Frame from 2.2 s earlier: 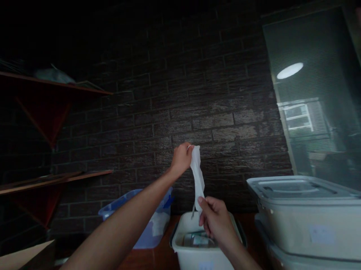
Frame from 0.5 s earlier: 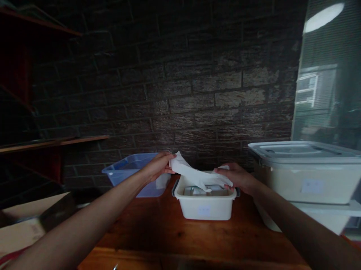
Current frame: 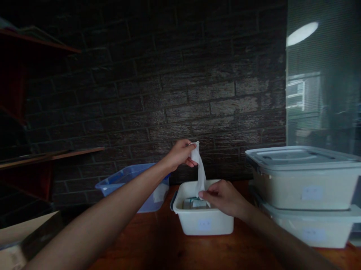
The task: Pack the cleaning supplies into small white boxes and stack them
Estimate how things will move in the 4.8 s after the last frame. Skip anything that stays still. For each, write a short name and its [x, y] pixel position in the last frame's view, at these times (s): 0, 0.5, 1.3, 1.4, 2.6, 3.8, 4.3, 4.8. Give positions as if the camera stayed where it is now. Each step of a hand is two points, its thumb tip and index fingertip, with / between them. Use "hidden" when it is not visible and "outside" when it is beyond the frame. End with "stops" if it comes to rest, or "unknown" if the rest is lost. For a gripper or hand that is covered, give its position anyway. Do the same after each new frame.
white disposable glove: [201, 173] [200, 169] [198, 168] [200, 162] [201, 158] [201, 174] [202, 189] [199, 202]
left hand: [199, 144]/[196, 148] [198, 135]/[195, 140] [195, 127]/[189, 131] [197, 125]/[191, 129] [205, 125]/[197, 126] [183, 149]/[181, 150] [183, 174]/[182, 177] [187, 192]/[185, 193]
right hand: [201, 194]/[211, 206] [196, 184]/[201, 184] unknown

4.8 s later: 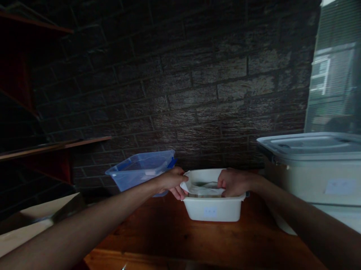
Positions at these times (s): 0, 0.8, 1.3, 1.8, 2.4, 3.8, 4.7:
white disposable glove: [203, 190] [206, 191] [206, 194] [204, 193] [205, 189] [214, 189] [219, 189]
left hand: [191, 180]/[189, 181] [193, 180]/[195, 174] [194, 191]/[194, 195] [199, 180]/[201, 181] [195, 187]/[197, 186] [210, 188]/[205, 191] [206, 178]/[206, 185]
right hand: [226, 199]/[221, 194] [218, 181]/[220, 187] [218, 191]/[218, 196] [216, 186]/[219, 193] [210, 190]/[208, 191] [214, 187]/[214, 190] [220, 176]/[221, 183]

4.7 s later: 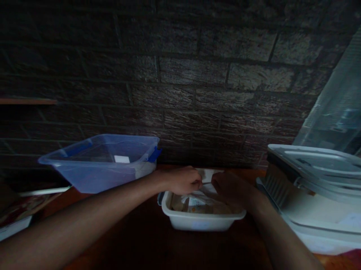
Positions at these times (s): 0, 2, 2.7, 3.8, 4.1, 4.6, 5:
white disposable glove: [206, 188] [210, 195] stops
white disposable glove: [144, 170] [127, 154] [141, 111] [206, 170] [201, 170] [195, 167] [195, 167]
left hand: [200, 184]/[198, 191] [124, 138]/[124, 137] [140, 67]/[149, 67] [197, 113]/[206, 118] [217, 155]/[215, 137] [192, 135]/[193, 137] [187, 134]/[189, 140]
right hand: [216, 182]/[216, 189] [125, 148]/[128, 145] [147, 65]/[157, 42] [219, 130]/[215, 121] [217, 147]/[208, 138] [206, 150]/[208, 159] [207, 145]/[206, 151]

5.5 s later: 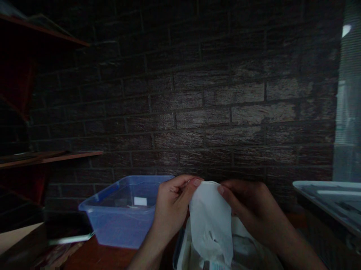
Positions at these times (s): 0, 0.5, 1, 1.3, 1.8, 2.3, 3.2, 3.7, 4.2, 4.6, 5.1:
white disposable glove: [210, 219] [211, 220] [215, 219] [216, 216] [221, 218] [231, 210] [234, 210] [223, 217] [225, 221] [197, 207] [195, 176]
left hand: [200, 180]/[204, 184] [197, 180]/[201, 185] [197, 182]/[200, 187] [213, 186]/[212, 186] [206, 180]/[209, 193] [222, 186]/[228, 193] [225, 189]/[230, 194] [213, 183]/[221, 187] [218, 193]/[212, 173] [175, 164]/[177, 167] [198, 138]/[198, 150]
right hand: [219, 192]/[217, 204] [225, 188]/[223, 202] [226, 186]/[226, 199] [226, 183]/[226, 194] [228, 173]/[228, 181] [234, 166]/[230, 173] [239, 164]/[237, 175] [229, 184]/[222, 190] [215, 191]/[220, 203] [213, 205]/[228, 226] [207, 215]/[197, 200]

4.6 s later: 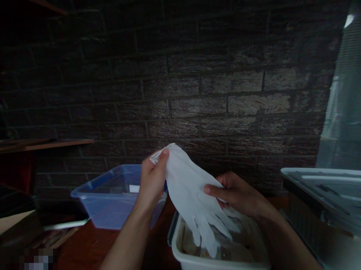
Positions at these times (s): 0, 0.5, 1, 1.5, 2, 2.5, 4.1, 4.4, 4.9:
white disposable glove: [191, 191] [189, 163] [206, 149] [219, 148] [197, 142] [219, 186] [209, 161] [209, 172] [220, 190]
left hand: [169, 151]/[172, 155] [193, 124]/[193, 137] [195, 98]/[195, 109] [221, 94]/[217, 108] [193, 93]/[192, 104] [232, 151]/[221, 163] unknown
right hand: [206, 189]/[219, 208] [200, 198]/[191, 185] [213, 174]/[210, 197] [209, 181]/[203, 169] [199, 210]/[201, 213] [231, 159]/[220, 157] [224, 163]/[219, 166] [222, 165]/[218, 169] [233, 177]/[232, 183]

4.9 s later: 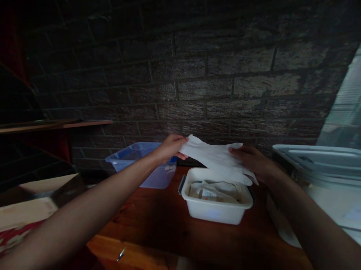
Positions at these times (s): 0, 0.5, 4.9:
white disposable glove: [217, 158] [218, 179] [216, 186]
left hand: [192, 139]/[191, 146] [199, 161]/[192, 171] [205, 184]/[203, 190]
right hand: [228, 149]/[228, 154] [226, 168]/[227, 171] [232, 194]/[230, 194]

